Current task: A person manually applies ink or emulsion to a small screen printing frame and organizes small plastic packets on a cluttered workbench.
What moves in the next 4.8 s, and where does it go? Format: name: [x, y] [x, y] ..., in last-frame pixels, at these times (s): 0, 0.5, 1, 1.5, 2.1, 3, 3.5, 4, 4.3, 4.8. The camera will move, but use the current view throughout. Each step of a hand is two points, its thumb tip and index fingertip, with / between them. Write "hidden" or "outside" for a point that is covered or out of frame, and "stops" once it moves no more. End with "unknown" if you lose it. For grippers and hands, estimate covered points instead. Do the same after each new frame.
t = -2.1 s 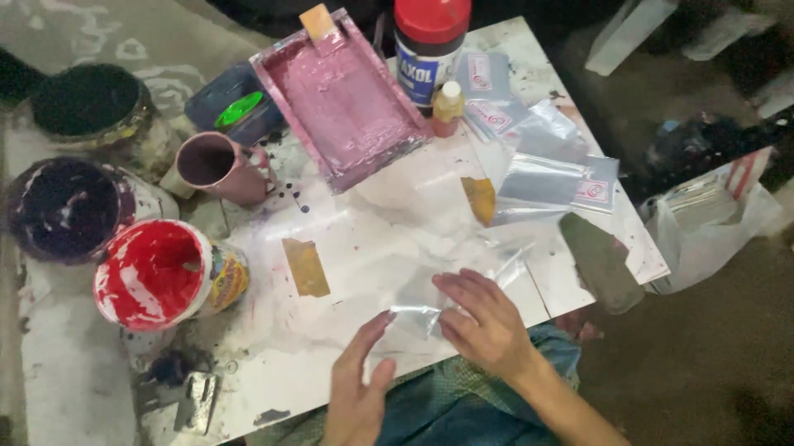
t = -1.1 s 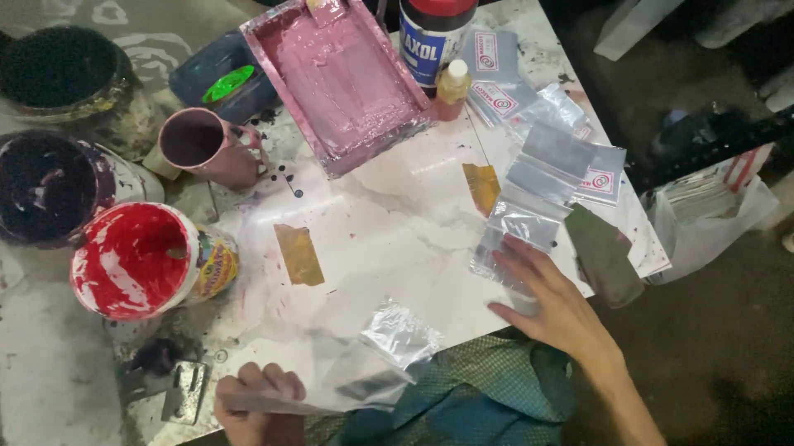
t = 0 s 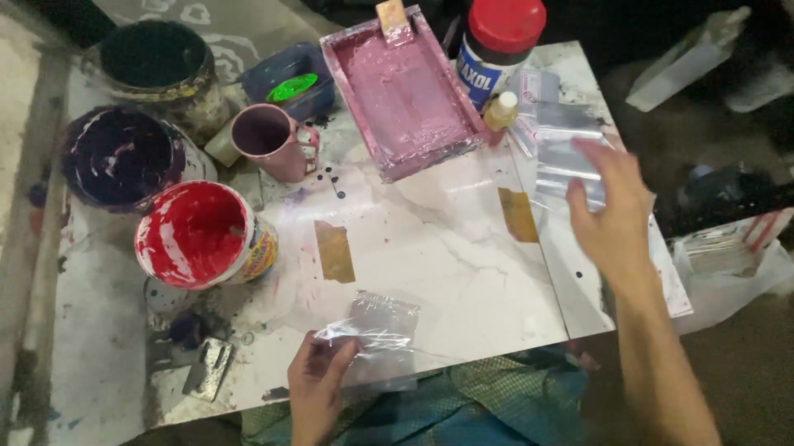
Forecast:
clear plastic sheet: [370, 347] [402, 324] [400, 339] [406, 323] [416, 292] [409, 262] [419, 246] stops
clear plastic sheet: [387, 320] [475, 297] [576, 175] [569, 216] stops
left hand: [354, 341]/[351, 346] [395, 324]/[375, 335] [328, 312]/[331, 329] [339, 297]/[347, 288] [320, 299]/[319, 287] [355, 286]/[345, 255] [360, 271]/[343, 239] [359, 270]/[342, 236] [351, 271]/[343, 238] [339, 272]/[336, 238]
right hand: [572, 186]/[571, 154] [522, 300]/[507, 301] [600, 120]/[608, 107] [449, 328]/[455, 277] [499, 284]/[510, 247] [472, 273]/[466, 234] [483, 249]/[489, 217] [490, 236]/[498, 214] [491, 240]/[496, 225] [498, 238]/[498, 222]

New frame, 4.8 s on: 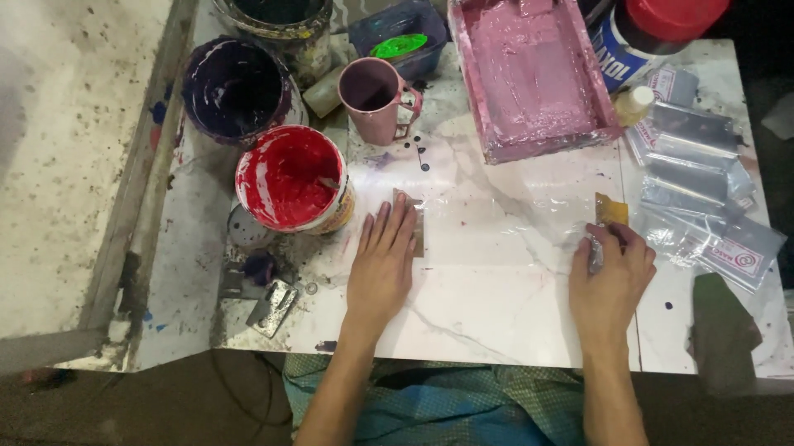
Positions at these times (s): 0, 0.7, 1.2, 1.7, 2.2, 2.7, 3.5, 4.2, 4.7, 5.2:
dark green rag: [725, 333] [725, 333] [725, 333] [725, 333] [725, 333] [725, 333] [713, 311] [615, 317] [534, 323] [482, 320]
left hand: [411, 243]/[416, 208] [412, 244]/[414, 212] [402, 245]/[411, 213] [407, 244]/[413, 214] [404, 242]/[408, 214] [397, 240]/[402, 219] [337, 236]/[401, 207] [401, 285]/[453, 230] [565, 412]/[551, 330] [486, 314]/[489, 277]
right hand: [588, 243]/[591, 226] [593, 243]/[597, 233] [586, 242]/[596, 227] [585, 242]/[596, 231] [596, 235]/[608, 225] [588, 247]/[601, 229] [704, 332]/[726, 316] [431, 388]/[438, 327] [602, 278]/[554, 217] [508, 402]/[480, 260]

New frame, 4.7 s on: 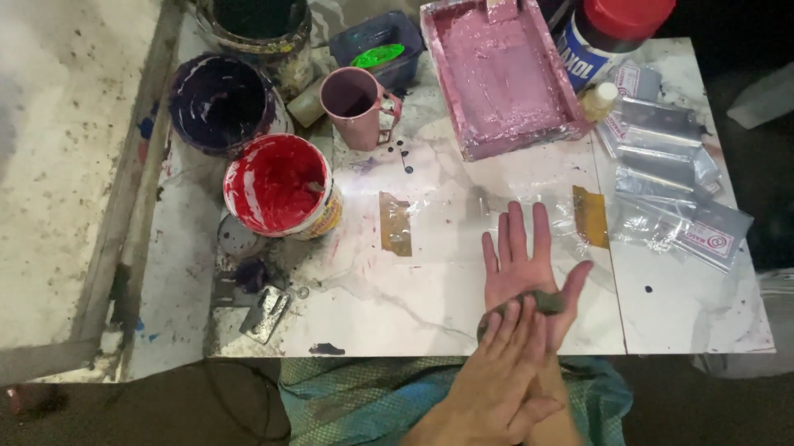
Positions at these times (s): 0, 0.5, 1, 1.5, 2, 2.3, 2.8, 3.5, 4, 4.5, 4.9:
pink screen printing frame: [502, 74] [502, 74] [502, 74] [502, 74] [511, 60] [511, 68] [475, 94] [445, 284] [447, 240] [402, 234] [427, 229]
dark green rag: [521, 312] [471, 312] [463, 303] [579, 302] [644, 275] [647, 281] stops
left hand: [554, 395]/[537, 318] [474, 306]/[476, 271] [472, 271]/[486, 264] [542, 276]/[555, 252] [457, 130]/[456, 167] [467, 133]/[462, 160] [409, 191]/[409, 216] [406, 355]/[397, 364] [400, 305]/[405, 294] [360, 298]/[357, 281] [407, 307]/[388, 276]
right hand: [580, 264]/[533, 209] [495, 384]/[464, 253] [455, 379]/[457, 264] [598, 309]/[604, 298] [654, 295]/[678, 284] [632, 297]/[666, 282] [575, 305]/[613, 271] [502, 350]/[507, 318] [504, 307]/[510, 276] [457, 293]/[462, 258] [492, 287]/[501, 253]

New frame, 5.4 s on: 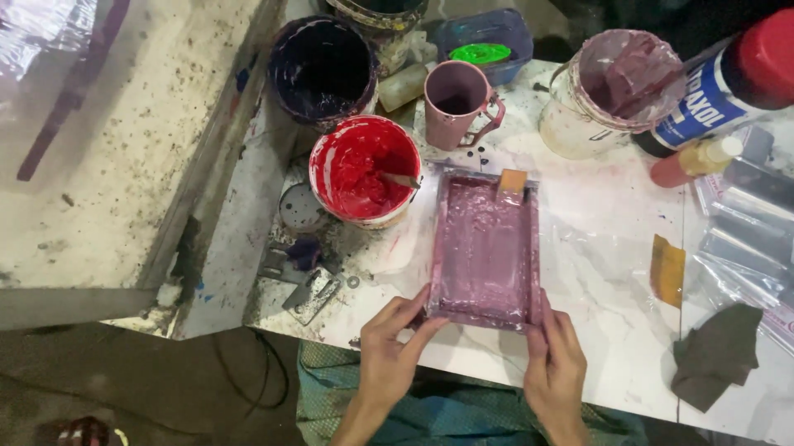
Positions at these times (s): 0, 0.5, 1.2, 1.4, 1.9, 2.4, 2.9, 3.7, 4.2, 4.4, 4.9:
pink screen printing frame: [486, 248] [471, 246] [470, 249] stops
small wooden squeegee: [511, 187] [511, 187] [511, 187] [511, 187] [448, 211] [438, 260] [432, 262] [458, 228] [447, 234] [442, 247] [441, 241]
left hand: [443, 323]/[428, 285] [428, 324]/[411, 281] [451, 327]/[411, 265] [488, 325]/[423, 250] [486, 320]/[419, 250] stops
right hand: [535, 331]/[544, 293] [497, 335]/[522, 291] [515, 318]/[544, 270] [515, 227]/[520, 186] [488, 210]/[489, 201] [491, 268]/[466, 248] [481, 268]/[452, 250] [481, 230]/[470, 218] [482, 233]/[470, 223] [473, 264]/[461, 238] [487, 241]/[460, 230]

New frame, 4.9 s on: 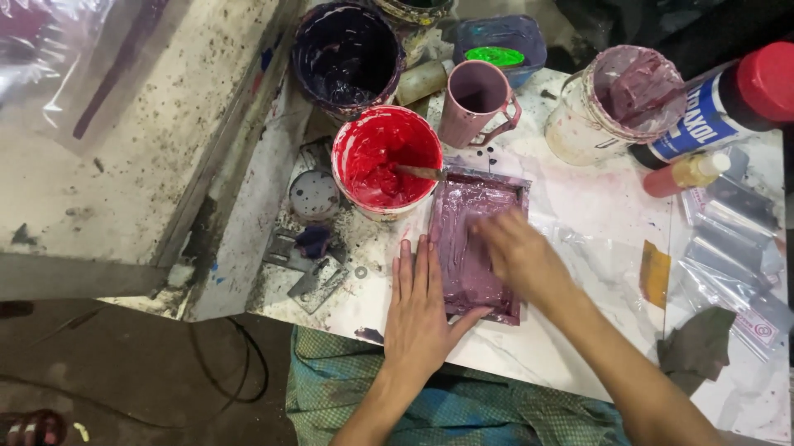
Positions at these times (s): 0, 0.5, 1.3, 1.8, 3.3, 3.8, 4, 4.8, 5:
small wooden squeegee: [481, 229] [484, 226] [489, 249] [476, 282] [461, 276] [490, 211] [486, 211] [504, 220] [496, 244]
right hand: [496, 237]/[471, 225] [493, 234]/[476, 223] [492, 251]/[474, 244] [495, 280]/[470, 273] [472, 284]/[457, 270] [496, 219]/[496, 202] [491, 217]/[491, 199] [509, 226]/[508, 213] [513, 257]/[492, 246]

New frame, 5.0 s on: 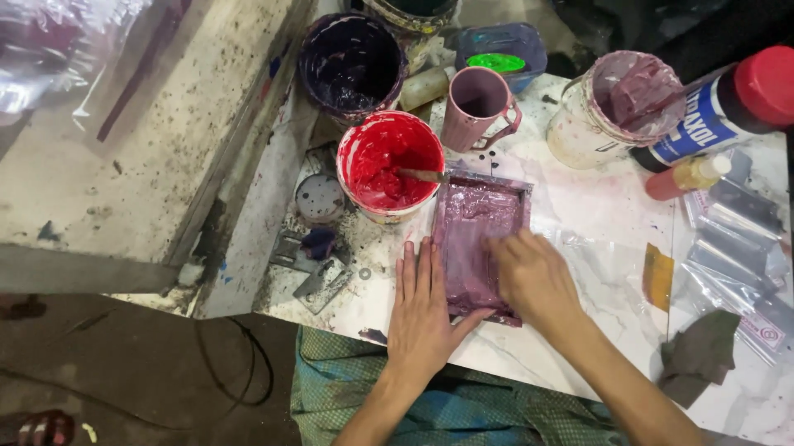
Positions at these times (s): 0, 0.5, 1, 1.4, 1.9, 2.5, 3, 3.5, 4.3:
pink screen printing frame: [480, 248] [479, 250] [481, 251] [482, 250] [484, 246] [497, 246] [489, 219] [543, 256] [530, 254]
small wooden squeegee: [495, 247] [482, 245] [521, 241] [508, 194] [529, 179] stops
left hand: [495, 316]/[436, 246] [496, 315]/[435, 246] [497, 320]/[436, 246] [497, 319]/[434, 246] [496, 335]/[459, 269] [455, 317]/[451, 301] [436, 288]/[417, 274] [504, 325]/[494, 312] [498, 321]/[497, 285]
right hand: [513, 259]/[492, 249] [490, 251]/[472, 240] [528, 245]/[523, 229] [504, 198]/[500, 193] [591, 212]/[581, 175] [575, 217]/[564, 184] [603, 233]/[589, 192] [596, 295]/[591, 274] [563, 305]/[573, 281]

